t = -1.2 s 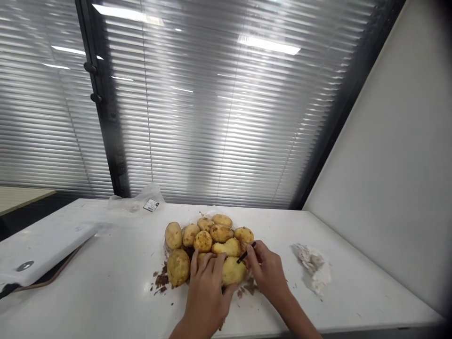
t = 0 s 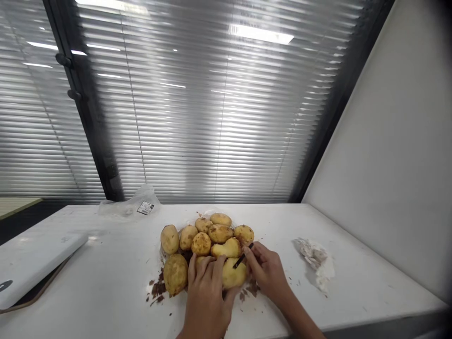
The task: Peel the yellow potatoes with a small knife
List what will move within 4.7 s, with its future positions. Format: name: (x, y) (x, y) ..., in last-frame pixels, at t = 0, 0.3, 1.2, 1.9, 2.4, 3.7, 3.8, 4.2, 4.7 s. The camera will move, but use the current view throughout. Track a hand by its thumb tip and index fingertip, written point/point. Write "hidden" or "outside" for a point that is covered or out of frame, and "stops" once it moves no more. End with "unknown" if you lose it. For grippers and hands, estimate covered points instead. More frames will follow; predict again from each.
small black knife: (243, 256) (249, 248) (246, 254) (243, 249) (240, 253) (253, 252) (247, 258) (251, 251) (248, 256)
pale peeled potato: (234, 273) (233, 272) (233, 272) (229, 262) hidden (234, 270) stops
left hand: (233, 277)/(229, 256) (233, 280)/(228, 256) (233, 279)/(229, 257) (231, 270)/(221, 247) unknown
right hand: (249, 245)/(251, 259) (249, 245)/(252, 258) (251, 247)/(251, 258) (242, 244)/(243, 251) (239, 249)/(241, 258) (251, 250)/(247, 256) (250, 251)/(246, 258) stops

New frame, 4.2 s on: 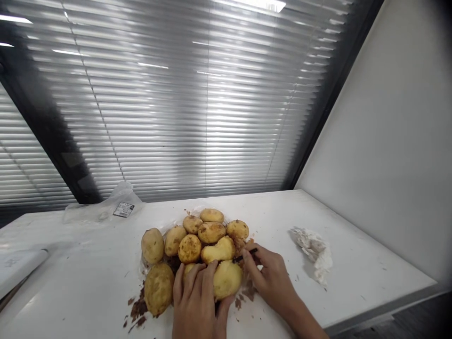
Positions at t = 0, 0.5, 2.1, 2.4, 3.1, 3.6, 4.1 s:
left hand: (225, 291)/(217, 264) (225, 290)/(218, 264) (236, 302)/(219, 270) (232, 301)/(220, 270) (227, 291)/(218, 266) stops

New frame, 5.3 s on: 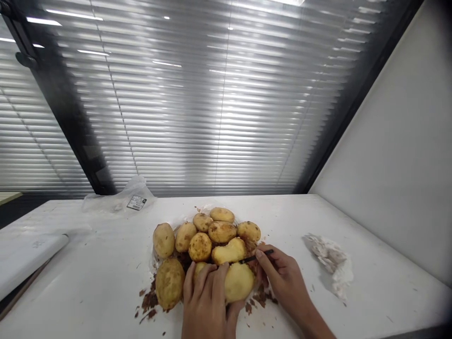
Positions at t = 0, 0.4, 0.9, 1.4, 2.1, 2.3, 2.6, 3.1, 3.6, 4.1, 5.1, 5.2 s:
small black knife: (256, 257) (252, 262) (258, 260) (259, 258) (252, 274) (257, 271) (258, 273) (260, 268) (263, 260) (257, 258) (253, 259) (258, 258)
left hand: (237, 293)/(227, 266) (232, 295)/(228, 281) stops
right hand: (253, 253)/(251, 264) (254, 253)/(251, 263) (256, 255)/(254, 267) (255, 254)/(254, 268) (254, 262)/(253, 277) (252, 263)/(251, 279) (257, 262)/(254, 274) (259, 257)/(258, 272) (258, 255)/(258, 269) (252, 256)/(250, 268) (253, 250)/(253, 265) (254, 249)/(255, 266)

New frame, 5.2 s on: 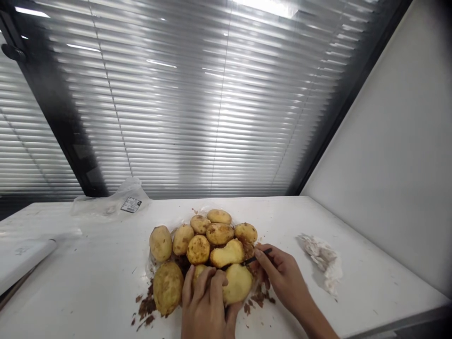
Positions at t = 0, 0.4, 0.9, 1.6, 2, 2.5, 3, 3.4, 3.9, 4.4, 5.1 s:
small black knife: (256, 258) (253, 262) (253, 270) (257, 262) (254, 263) (254, 268) (253, 268) (257, 264) (256, 263) stops
right hand: (253, 250)/(253, 266) (255, 252)/(254, 269) (254, 258)/(252, 274) (254, 257)/(250, 267) (255, 256)/(251, 268) (256, 260)/(252, 269) (255, 259)/(251, 269) (254, 260)/(251, 269) (255, 260)/(252, 270) (255, 260)/(249, 269) (258, 256)/(253, 268)

